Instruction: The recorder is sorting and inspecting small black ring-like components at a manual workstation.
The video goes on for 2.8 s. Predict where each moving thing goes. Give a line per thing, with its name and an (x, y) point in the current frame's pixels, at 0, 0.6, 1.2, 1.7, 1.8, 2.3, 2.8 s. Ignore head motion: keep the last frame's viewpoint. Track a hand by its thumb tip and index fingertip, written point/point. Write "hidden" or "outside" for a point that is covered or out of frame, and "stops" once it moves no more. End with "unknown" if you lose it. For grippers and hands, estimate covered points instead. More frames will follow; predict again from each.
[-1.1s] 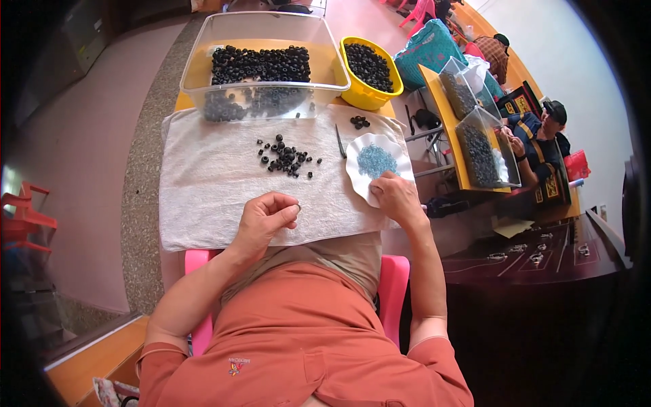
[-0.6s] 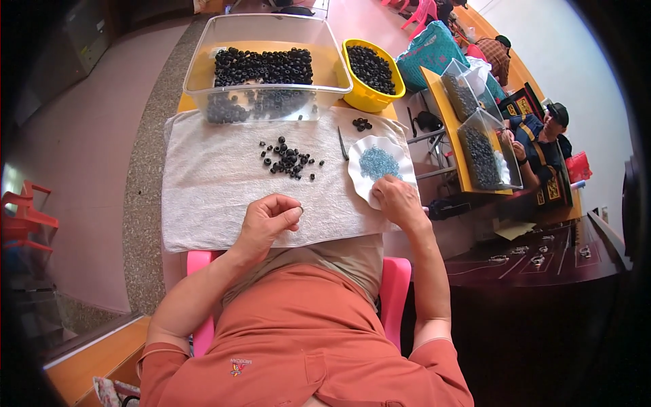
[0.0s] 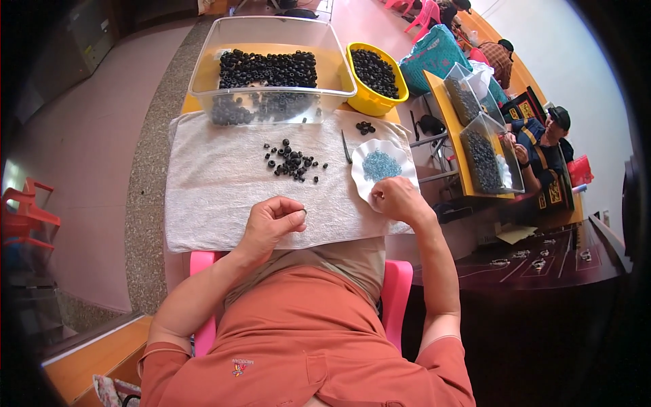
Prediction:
right hand: (377, 196)/(378, 194) (378, 191)/(380, 185) (365, 191)/(364, 187) (329, 212)/(328, 209) (325, 216)/(323, 211) (312, 229)/(309, 220) (317, 219)/(312, 213)

